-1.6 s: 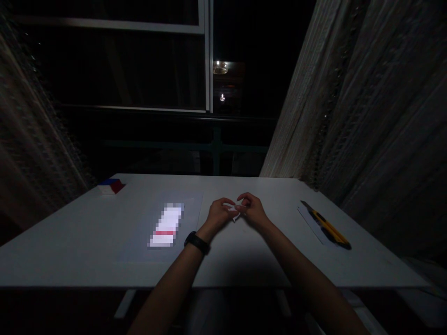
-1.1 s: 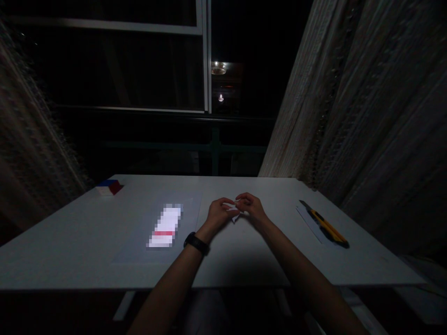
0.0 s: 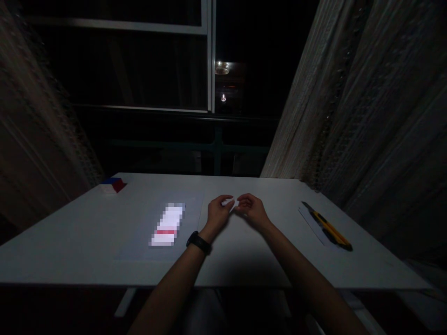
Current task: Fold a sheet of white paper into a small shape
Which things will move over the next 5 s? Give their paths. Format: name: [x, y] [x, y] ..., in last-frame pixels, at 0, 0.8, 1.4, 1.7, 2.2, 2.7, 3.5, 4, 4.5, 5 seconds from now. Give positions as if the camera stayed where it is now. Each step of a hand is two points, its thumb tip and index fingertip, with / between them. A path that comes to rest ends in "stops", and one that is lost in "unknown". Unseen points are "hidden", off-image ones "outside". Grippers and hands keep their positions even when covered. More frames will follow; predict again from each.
right hand: [235, 209]/[239, 202] [238, 204]/[238, 205] [238, 204]/[238, 202] [237, 204]/[237, 202] [237, 203]/[237, 203] [237, 204]/[235, 205] [239, 204]/[235, 205] [240, 199]/[237, 210] stops

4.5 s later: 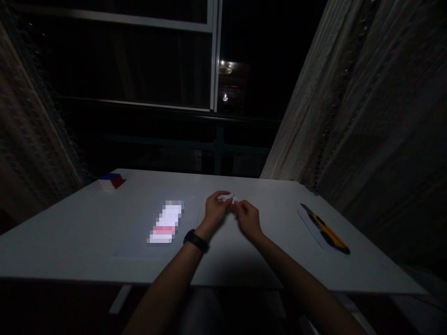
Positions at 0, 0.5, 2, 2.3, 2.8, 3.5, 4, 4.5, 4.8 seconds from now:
small folded white paper: [228, 198] [230, 199] [232, 204] [231, 206] [236, 207] [237, 210] [235, 207] [237, 207] [232, 211]
right hand: [236, 202]/[234, 209] [237, 201]/[236, 209] [233, 204]/[237, 212] [230, 207]/[237, 212] [230, 211]/[238, 217] [232, 215]/[232, 215] [232, 210]/[238, 214] [231, 211]/[237, 215] [231, 208]/[234, 214]

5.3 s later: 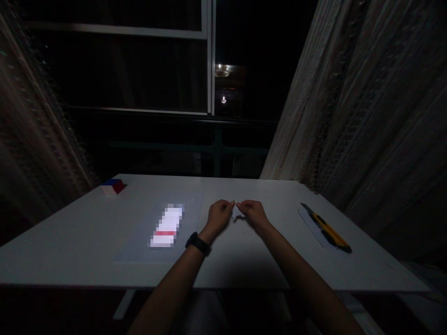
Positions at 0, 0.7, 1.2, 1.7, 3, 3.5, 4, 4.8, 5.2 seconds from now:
left hand: [234, 203]/[233, 210] [229, 200]/[227, 209] [233, 201]/[229, 212] [234, 204]/[230, 212] [237, 203]/[234, 211] [237, 202]/[234, 212] [235, 201]/[233, 210] [239, 210]/[237, 208] [239, 211]/[236, 209]
right hand: [236, 204]/[239, 210] [236, 208]/[235, 197] [232, 217]/[230, 209] [233, 217]/[231, 208] [237, 212]/[239, 210] [237, 212]/[240, 198] [235, 214]/[238, 196] [235, 219]/[236, 201] [232, 224]/[232, 203]

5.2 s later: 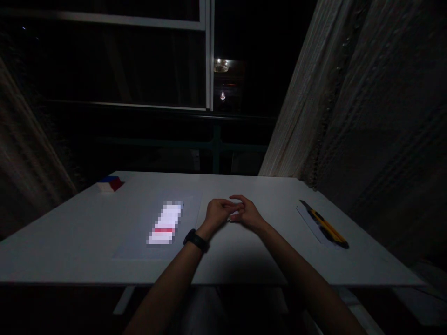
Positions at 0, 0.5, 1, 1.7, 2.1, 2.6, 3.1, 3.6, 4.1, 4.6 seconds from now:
small folded white paper: [235, 210] [234, 206] stops
left hand: [237, 208]/[235, 206] [234, 201]/[231, 201] [231, 200]/[229, 199] [232, 198]/[229, 195] [234, 198]/[234, 201] [233, 199]/[230, 210] stops
right hand: [230, 221]/[230, 199] [229, 212]/[231, 201] [227, 213]/[231, 201] [234, 201]/[233, 202] [236, 199]/[237, 206] stops

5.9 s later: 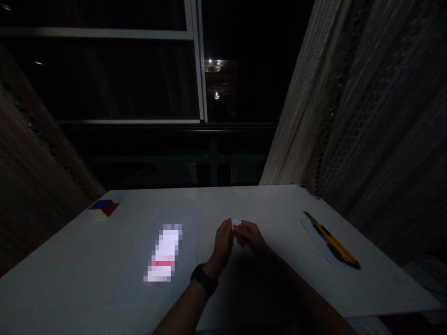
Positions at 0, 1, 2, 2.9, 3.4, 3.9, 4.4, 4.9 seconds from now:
left hand: [232, 220]/[234, 229] [234, 220]/[235, 230] [235, 222]/[231, 234] [229, 221]/[227, 237] [245, 232]/[239, 235] [246, 235]/[240, 237] [246, 236]/[240, 237] [238, 225]/[240, 230]
right hand: [234, 227]/[237, 234] [236, 226]/[237, 233] [233, 232]/[236, 239] [235, 232]/[233, 234] [245, 219]/[241, 224] [241, 227]/[242, 222] [241, 226]/[247, 220] [242, 221]/[243, 217]

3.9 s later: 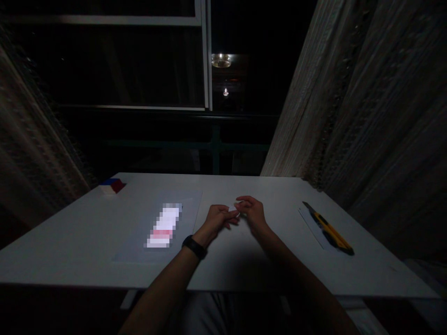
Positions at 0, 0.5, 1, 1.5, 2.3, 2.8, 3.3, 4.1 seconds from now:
left hand: [239, 212]/[234, 215] [240, 213]/[235, 215] [233, 204]/[235, 210] [228, 200]/[231, 206] [231, 202]/[232, 205] [234, 206]/[233, 200] [235, 207]/[232, 200] [232, 208]/[231, 203]

